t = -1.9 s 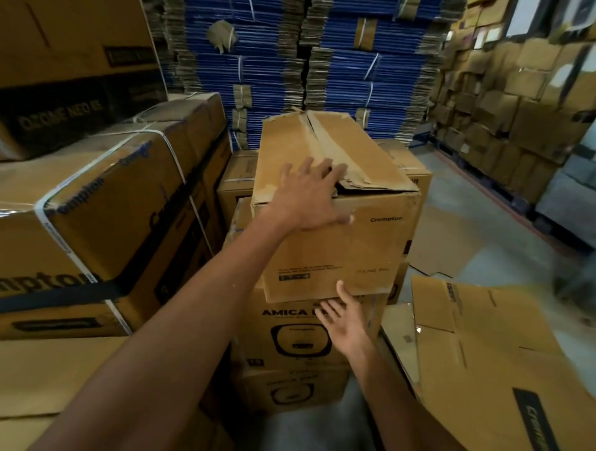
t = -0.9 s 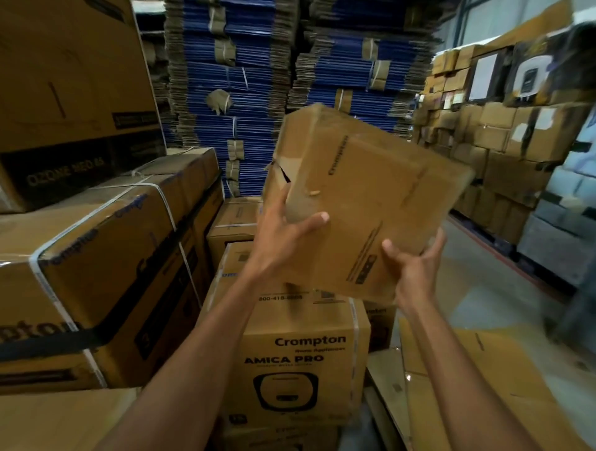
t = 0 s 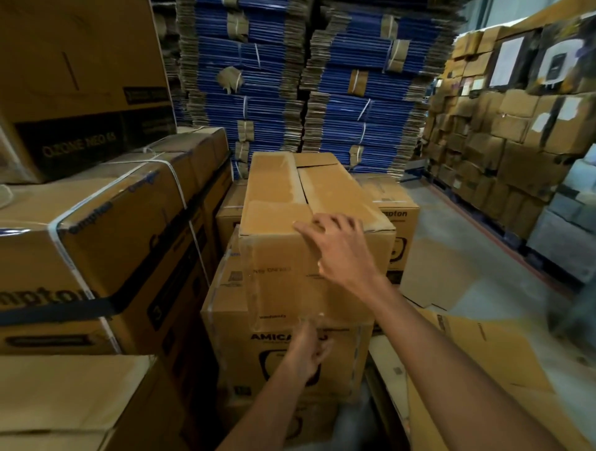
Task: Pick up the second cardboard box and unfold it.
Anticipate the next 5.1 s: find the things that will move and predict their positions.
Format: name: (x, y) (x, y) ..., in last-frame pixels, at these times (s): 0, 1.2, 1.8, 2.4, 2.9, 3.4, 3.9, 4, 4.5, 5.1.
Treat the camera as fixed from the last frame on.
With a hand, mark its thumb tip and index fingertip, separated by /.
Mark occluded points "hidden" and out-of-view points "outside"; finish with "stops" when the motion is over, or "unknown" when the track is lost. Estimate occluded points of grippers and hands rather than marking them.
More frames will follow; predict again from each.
brown Crompton cardboard box: (312, 237) (309, 239) (311, 239) (320, 234) (319, 238) (304, 225) (307, 223) (307, 219) (305, 233) (332, 229)
left hand: (322, 316)/(327, 319) (300, 217)/(297, 205) (313, 210)/(305, 199) (352, 219)/(330, 190) (348, 207)/(349, 156) (342, 257)/(343, 226) (325, 247)/(326, 240) (335, 240)/(330, 238) (238, 184)/(225, 198) (320, 248)/(319, 219)
right hand: (317, 260)/(296, 218) (303, 222)/(308, 209) (317, 196)/(319, 191) (337, 165)/(336, 169) (364, 173)/(363, 185) (321, 236)/(319, 232) (324, 267)/(324, 234) (324, 266)/(330, 241) (329, 263)/(332, 236) (352, 236)/(352, 233)

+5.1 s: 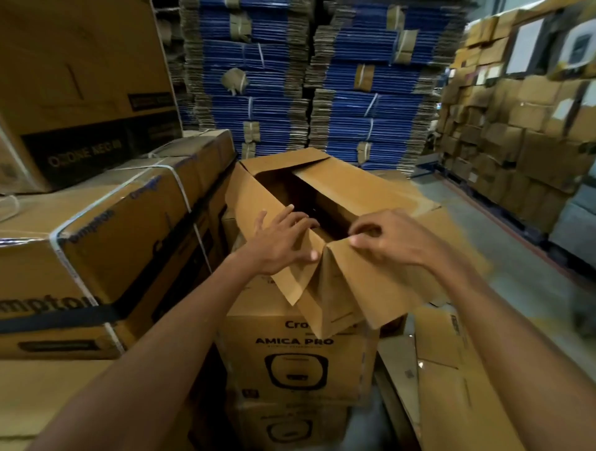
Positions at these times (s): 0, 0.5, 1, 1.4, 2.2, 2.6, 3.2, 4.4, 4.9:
brown Crompton cardboard box: (331, 232) (324, 241) (357, 250) (354, 246) (350, 246) (349, 248) (340, 239) (338, 245) (343, 241)
left hand: (319, 252)/(318, 222) (297, 232)/(302, 208) (344, 247)/(331, 232) (295, 193)/(270, 184) (261, 216)/(235, 206) (256, 217)/(232, 204) (254, 215)/(231, 202) (212, 261)/(216, 261) unknown
right hand: (351, 239)/(352, 235) (419, 247)/(422, 251) (347, 249)/(358, 233) (342, 249)/(353, 234) (335, 217)/(347, 237) (343, 189)/(347, 169) (323, 191)/(325, 162) (491, 254)/(509, 241) unknown

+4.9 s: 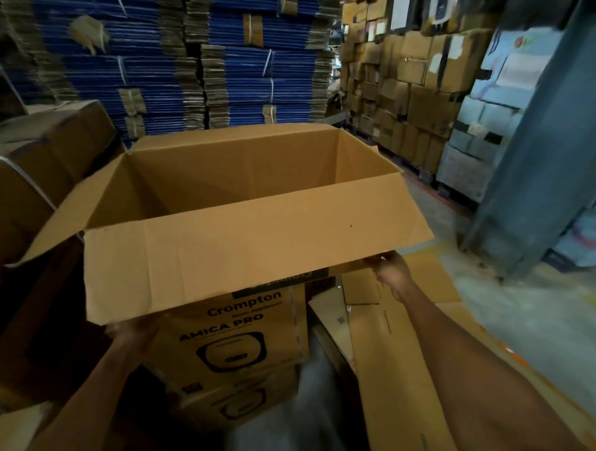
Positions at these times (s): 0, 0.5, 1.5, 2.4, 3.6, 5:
brown Crompton cardboard box: (245, 215) (252, 211) (243, 243) (221, 235) (222, 203) (221, 211)

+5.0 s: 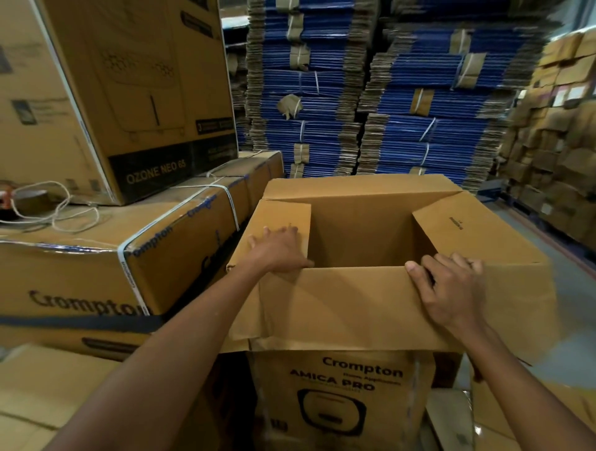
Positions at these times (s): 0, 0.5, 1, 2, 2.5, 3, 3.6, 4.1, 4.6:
brown Crompton cardboard box: (372, 270) (368, 272) (346, 275) (339, 270) (353, 275) (350, 275) (363, 279) (385, 286) (356, 304)
left hand: (313, 262)/(295, 231) (219, 221)/(211, 218) (232, 246)/(233, 263) (225, 248)/(229, 271) (225, 250)/(227, 275) (225, 249)/(228, 274) (252, 241)/(263, 255) (297, 248)/(309, 265) (310, 238)/(343, 253)
right hand: (413, 259)/(424, 277) (410, 260)/(423, 279) (402, 250)/(425, 281) (425, 241)/(441, 249) (522, 226)/(554, 227) (518, 248)/(533, 254) (363, 355)/(355, 363) (425, 274)/(430, 290) (417, 174)/(383, 231)

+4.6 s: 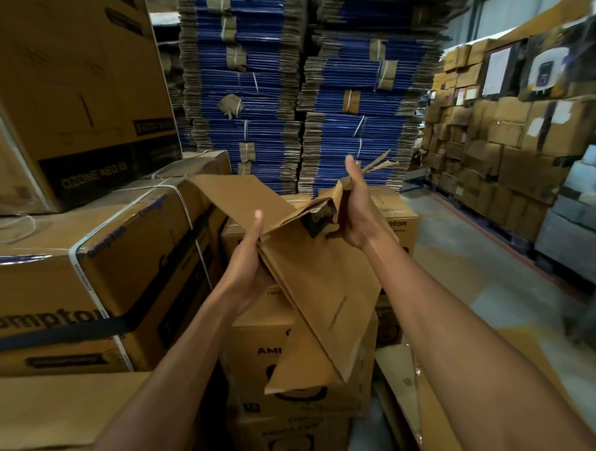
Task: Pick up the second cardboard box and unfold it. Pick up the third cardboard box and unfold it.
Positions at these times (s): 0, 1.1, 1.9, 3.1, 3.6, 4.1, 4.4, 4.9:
brown Crompton cardboard box: (307, 265) (349, 238) (431, 263) outside outside (515, 414) stops
left hand: (265, 214)/(294, 226) (301, 222)/(308, 225) (388, 261)/(401, 258) outside outside outside outside outside
right hand: (343, 158)/(322, 205) (421, 265)/(410, 265) outside/(564, 298) outside outside outside outside (154, 429)/(150, 425)

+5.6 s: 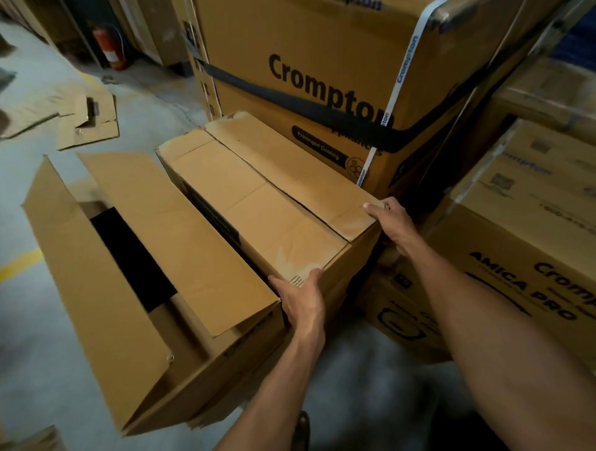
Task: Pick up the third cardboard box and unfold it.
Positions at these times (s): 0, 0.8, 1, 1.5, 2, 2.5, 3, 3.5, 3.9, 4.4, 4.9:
brown Crompton cardboard box: (270, 200) (407, 269) hidden hidden outside outside outside outside outside outside outside
left hand: (318, 264)/(267, 276) (455, 449)/(333, 409) outside unknown
right hand: (365, 203)/(374, 207) outside outside unknown

